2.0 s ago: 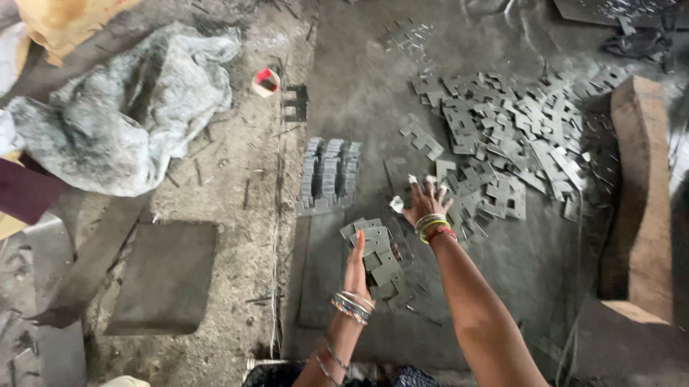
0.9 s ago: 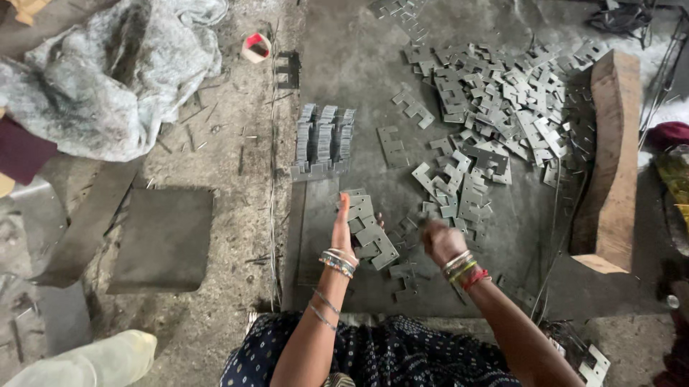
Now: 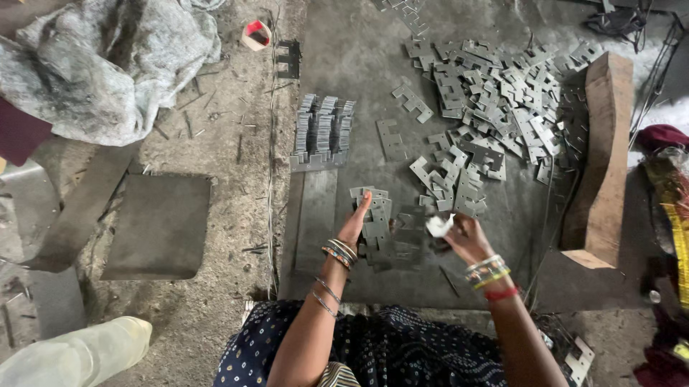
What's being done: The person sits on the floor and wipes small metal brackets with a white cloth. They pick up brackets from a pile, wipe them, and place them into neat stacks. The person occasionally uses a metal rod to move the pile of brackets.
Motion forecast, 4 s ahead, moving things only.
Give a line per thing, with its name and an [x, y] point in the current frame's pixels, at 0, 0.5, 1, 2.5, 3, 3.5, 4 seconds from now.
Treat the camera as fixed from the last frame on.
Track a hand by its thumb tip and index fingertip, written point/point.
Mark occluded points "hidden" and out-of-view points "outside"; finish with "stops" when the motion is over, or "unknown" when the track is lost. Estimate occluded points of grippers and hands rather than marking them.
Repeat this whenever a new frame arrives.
left hand: [368, 195]/[368, 194] [352, 189]/[379, 201] [349, 186]/[371, 195] [362, 188]/[381, 200] [383, 202]/[382, 196] [359, 189]/[386, 203] [372, 195]/[379, 191]
right hand: [443, 230]/[441, 220] [418, 236]/[406, 230] [392, 266]/[394, 259] [452, 211]/[461, 205] [447, 216]/[446, 210] [436, 209]/[426, 192] [427, 241]/[430, 234]

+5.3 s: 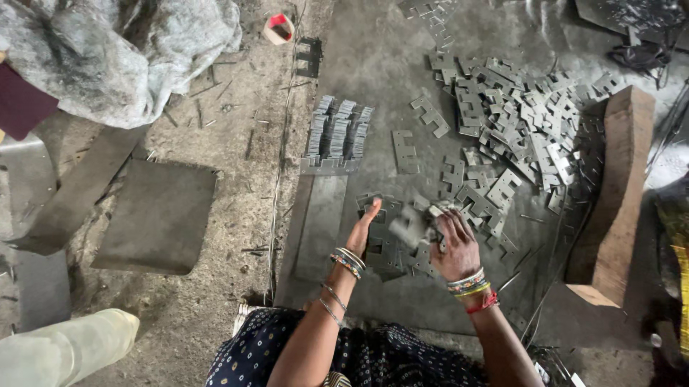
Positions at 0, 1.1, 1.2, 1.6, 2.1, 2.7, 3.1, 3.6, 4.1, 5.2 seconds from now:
handful of notched metal brackets: [384, 236] [383, 238] [382, 238] [380, 232] [387, 234] [383, 233] [381, 233] [386, 237] [392, 282] [369, 254]
left hand: [373, 204]/[384, 206] [370, 204]/[393, 220] [366, 206]/[377, 211] [363, 203]/[386, 211] [393, 225]/[394, 219] [384, 210]/[390, 213] [369, 203]/[392, 218] [396, 232]/[394, 220] [384, 290]/[389, 272] [348, 212]/[357, 221]
right hand: [438, 236]/[443, 218] [417, 226]/[437, 222] [422, 226]/[434, 221] [443, 220]/[447, 214] [431, 259]/[454, 253] [443, 269]/[441, 266] [422, 252]/[426, 237] [461, 278]/[463, 265] [396, 297]/[410, 259] [376, 273]/[386, 239]

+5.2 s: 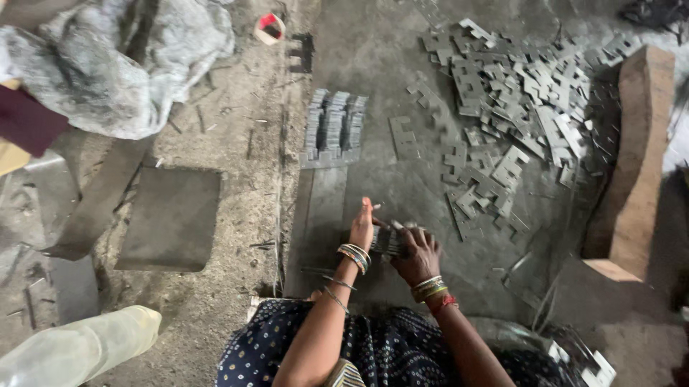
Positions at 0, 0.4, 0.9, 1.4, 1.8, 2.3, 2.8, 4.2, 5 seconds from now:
handful of notched metal brackets: [388, 242] [387, 238] [413, 248] [409, 245] [410, 242] [409, 246] [410, 245] [408, 245] [373, 217]
left hand: [366, 200]/[377, 209] [380, 196]/[370, 194] [378, 251]/[404, 222] [397, 267]/[405, 222] [399, 268]/[405, 222] [398, 266]/[405, 224] [398, 266]/[404, 223] [400, 267]/[402, 223] [312, 152]/[310, 163]
right hand: [395, 260]/[404, 226] [395, 257]/[405, 226] [414, 267]/[440, 246] [414, 276]/[424, 269] [425, 278]/[425, 267] [422, 266]/[427, 263] [422, 259]/[432, 252] [476, 244]/[496, 229] [372, 237]/[389, 215]

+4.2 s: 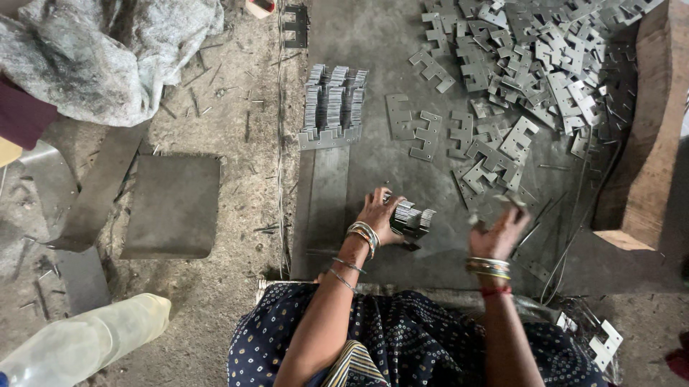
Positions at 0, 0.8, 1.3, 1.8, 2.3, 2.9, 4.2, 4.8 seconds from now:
handful of notched metal brackets: [410, 220] [374, 194] [322, 145] [328, 142] hidden hidden hidden hidden
neat row of stacked brackets: [334, 105] [334, 105] [334, 105] [334, 105] [321, 109] [404, 140] stops
left hand: [403, 242]/[403, 198] [304, 130]/[303, 142] [272, 130]/[285, 129] [275, 93]/[290, 91] [287, 62]/[299, 66] [300, 153]/[289, 129] outside outside
right hand: [480, 215]/[501, 199] [372, 214]/[389, 191] [321, 159]/[339, 121] [346, 130]/[375, 100] [359, 107]/[346, 93] [408, 212]/[410, 179] unknown

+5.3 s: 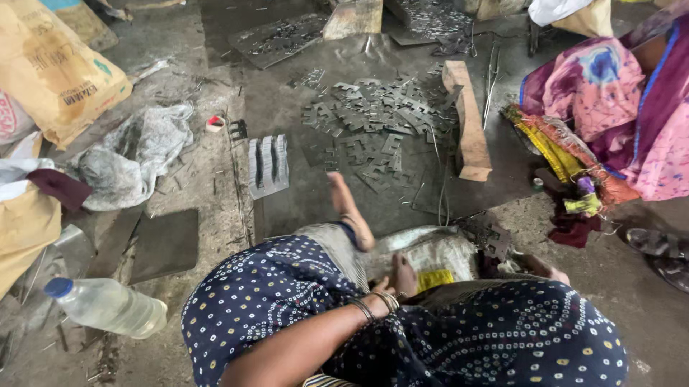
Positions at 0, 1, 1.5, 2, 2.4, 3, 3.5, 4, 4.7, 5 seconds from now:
bent U-shaped metal rod: [444, 177] [444, 177] [441, 184] [395, 165] [391, 182] [427, 160] [417, 166] [422, 171] [426, 205] [424, 210]
loose pile of metal brackets: [374, 118] [374, 118] [374, 118] [374, 118] [369, 136] [376, 148] [371, 144] [370, 149] [367, 146] [362, 148]
left hand: [405, 295]/[407, 287] [409, 217]/[419, 208] [332, 268]/[329, 268] [330, 258]/[328, 261] stops
right hand: [509, 282]/[505, 261] [452, 211]/[459, 207] [439, 212]/[453, 213] [401, 189]/[401, 184] [407, 219]/[409, 210] [425, 188]/[426, 181] [422, 206]/[426, 201] [421, 206]/[425, 200] [435, 253]/[442, 237] [444, 261]/[450, 244]

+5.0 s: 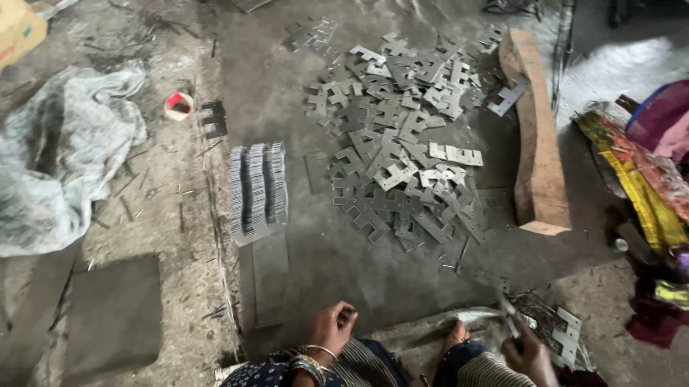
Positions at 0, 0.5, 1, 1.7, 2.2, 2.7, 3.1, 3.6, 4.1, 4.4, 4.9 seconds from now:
bent U-shaped metal rod: [495, 274] [492, 244] [384, 137] [424, 214] [395, 217] [474, 208] [502, 198] stops
loose pile of metal brackets: [407, 145] [406, 153] [406, 153] [394, 158] [396, 159] [406, 162] stops
E-shaped metal bracket: hidden hidden hidden hidden hidden hidden [347, 240] [353, 257] [368, 284] [360, 293] [346, 286]
E-shaped metal bracket: hidden hidden hidden hidden hidden hidden hidden [431, 248] [441, 238] [413, 249] hidden
left hand: [356, 314]/[352, 311] [355, 366]/[351, 353] [360, 326]/[351, 328] [362, 309]/[355, 308] [356, 308]/[349, 307] [362, 286]/[359, 276] [349, 244]/[352, 237] [355, 268]/[347, 256] [363, 290]/[359, 268] [363, 294]/[355, 280] [345, 285]/[336, 281]
right hand: [502, 330]/[512, 305] [505, 305]/[508, 277] [407, 167]/[400, 151] [449, 265]/[452, 247] [442, 256]/[436, 240] [494, 253]/[496, 237] [489, 235]/[484, 214] [437, 270]/[426, 244] [457, 248]/[451, 235] [430, 250]/[422, 237] [376, 246]/[365, 230]

